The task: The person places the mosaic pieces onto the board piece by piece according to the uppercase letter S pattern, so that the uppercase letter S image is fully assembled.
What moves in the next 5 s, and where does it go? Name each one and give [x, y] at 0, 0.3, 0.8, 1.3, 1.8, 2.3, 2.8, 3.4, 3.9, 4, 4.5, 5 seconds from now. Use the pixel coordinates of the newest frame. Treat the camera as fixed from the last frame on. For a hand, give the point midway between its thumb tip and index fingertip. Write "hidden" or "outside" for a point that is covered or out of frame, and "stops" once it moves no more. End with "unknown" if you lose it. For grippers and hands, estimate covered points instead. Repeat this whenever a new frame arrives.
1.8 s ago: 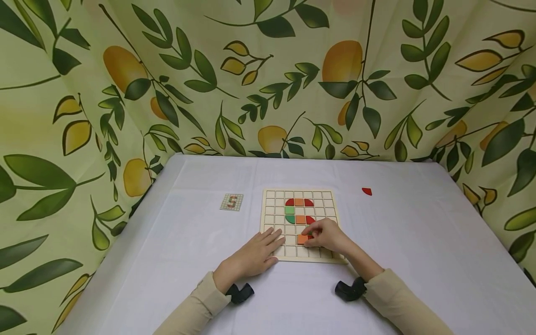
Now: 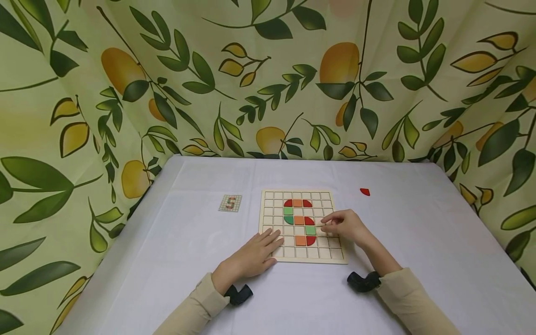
red quarter-circle mosaic tile: [365, 192] [365, 192] [365, 192] [365, 192] [365, 192] [365, 190] [365, 190] [364, 192] [364, 191] [363, 191] [356, 195] [352, 198]
right hand: [325, 228] [334, 222] [353, 211] [368, 204] [373, 197] [374, 193] [373, 193] [373, 194] [372, 194] [371, 195] [364, 197] [360, 201]

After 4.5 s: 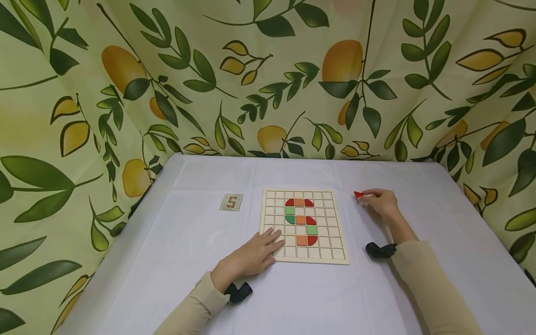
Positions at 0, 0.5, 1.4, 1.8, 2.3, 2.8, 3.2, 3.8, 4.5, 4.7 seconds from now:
red quarter-circle mosaic tile: [358, 195] [354, 198] [343, 205] [339, 207] [333, 211] [327, 216] [323, 220] [316, 225] [310, 230] [308, 232]
right hand: [366, 197] [362, 201] [349, 208] [346, 209] [340, 214] [333, 219] [328, 224] [322, 228] [314, 234] [313, 235]

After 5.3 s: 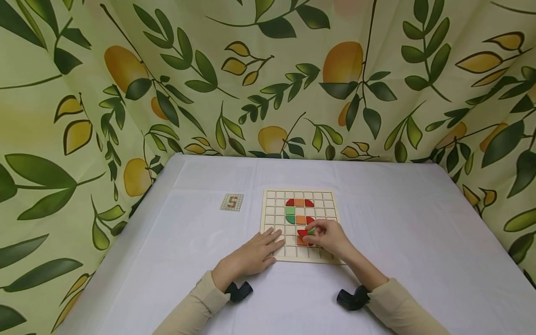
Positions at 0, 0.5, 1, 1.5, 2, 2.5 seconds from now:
red quarter-circle mosaic tile: [302, 234] [298, 235] [295, 237] [292, 239] stops
right hand: [307, 237] [302, 240] [300, 242] stops

